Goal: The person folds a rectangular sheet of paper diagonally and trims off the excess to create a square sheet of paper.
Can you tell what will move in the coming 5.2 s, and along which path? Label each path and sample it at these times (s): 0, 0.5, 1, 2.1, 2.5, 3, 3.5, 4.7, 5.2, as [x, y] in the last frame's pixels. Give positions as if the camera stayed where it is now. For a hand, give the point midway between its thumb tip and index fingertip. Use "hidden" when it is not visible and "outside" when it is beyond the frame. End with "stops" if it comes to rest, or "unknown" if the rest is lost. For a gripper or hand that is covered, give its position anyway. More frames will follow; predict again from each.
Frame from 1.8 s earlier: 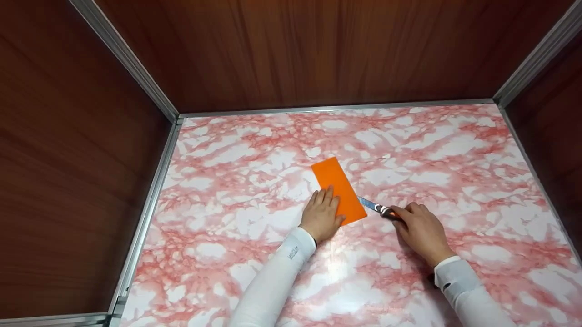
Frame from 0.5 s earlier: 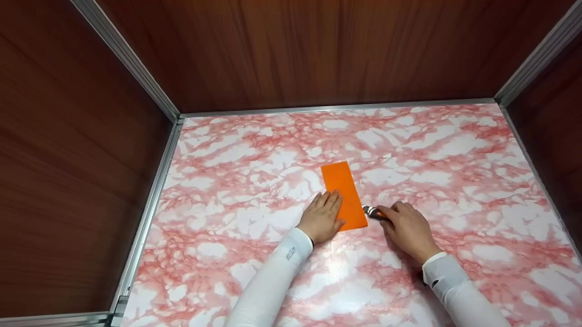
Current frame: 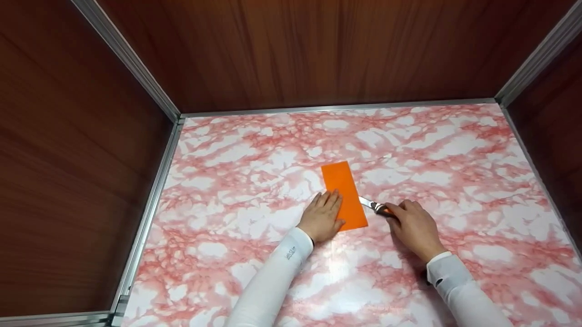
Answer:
black and orange utility knife: [386, 211] [386, 210] [381, 211] [384, 206] [385, 207] [376, 205] [381, 204] [379, 202] [377, 199]
right hand: [390, 209] [392, 209] [385, 209] [389, 206] [390, 206] [380, 203] [385, 201] [383, 199] [381, 196]

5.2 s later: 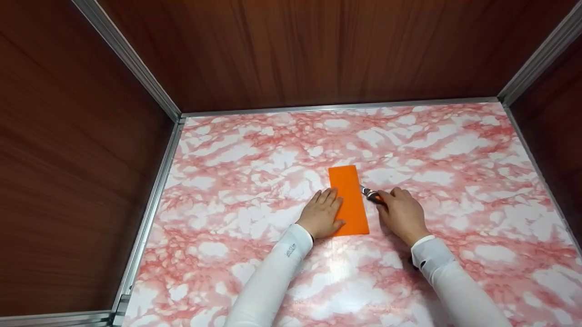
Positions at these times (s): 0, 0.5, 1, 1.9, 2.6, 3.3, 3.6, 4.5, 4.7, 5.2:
black and orange utility knife: [378, 199] [387, 198] [385, 197] [375, 189] [382, 187] [397, 186] [412, 186] [428, 188] stops
right hand: [382, 196] [390, 195] [389, 195] [379, 187] [386, 185] [401, 184] [416, 186] [432, 187] stops

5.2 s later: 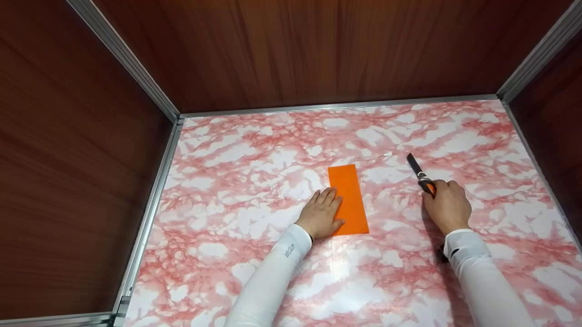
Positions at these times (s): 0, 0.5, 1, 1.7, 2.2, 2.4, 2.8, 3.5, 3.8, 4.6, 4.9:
narrow orange paper strip: [348, 199] [348, 199] [348, 199] [346, 199] [348, 200] [352, 199] [364, 199] [392, 198] [397, 198] stops
right hand: [433, 186] [431, 182] [357, 204] [346, 208] [347, 208] [351, 208] [361, 208] [389, 208] [393, 207] [365, 200] [362, 198]

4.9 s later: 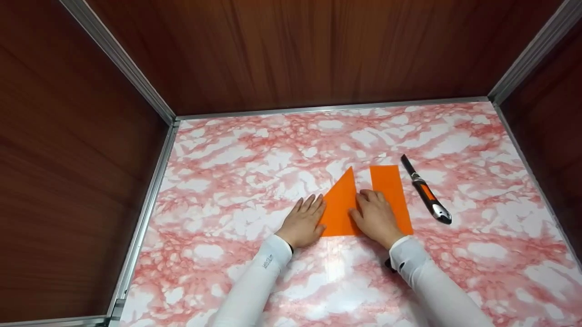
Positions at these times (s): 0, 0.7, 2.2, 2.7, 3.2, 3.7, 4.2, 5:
orange paper sheet: [338, 205] [339, 204] [339, 196] [335, 192] [330, 200] stops
left hand: [331, 211] [332, 210] [320, 193] [305, 188] [301, 188] [301, 190] [302, 190] [306, 184]
right hand: [357, 199] [356, 194] [370, 187] [373, 190] [369, 203] [370, 202] [369, 197] [351, 192]

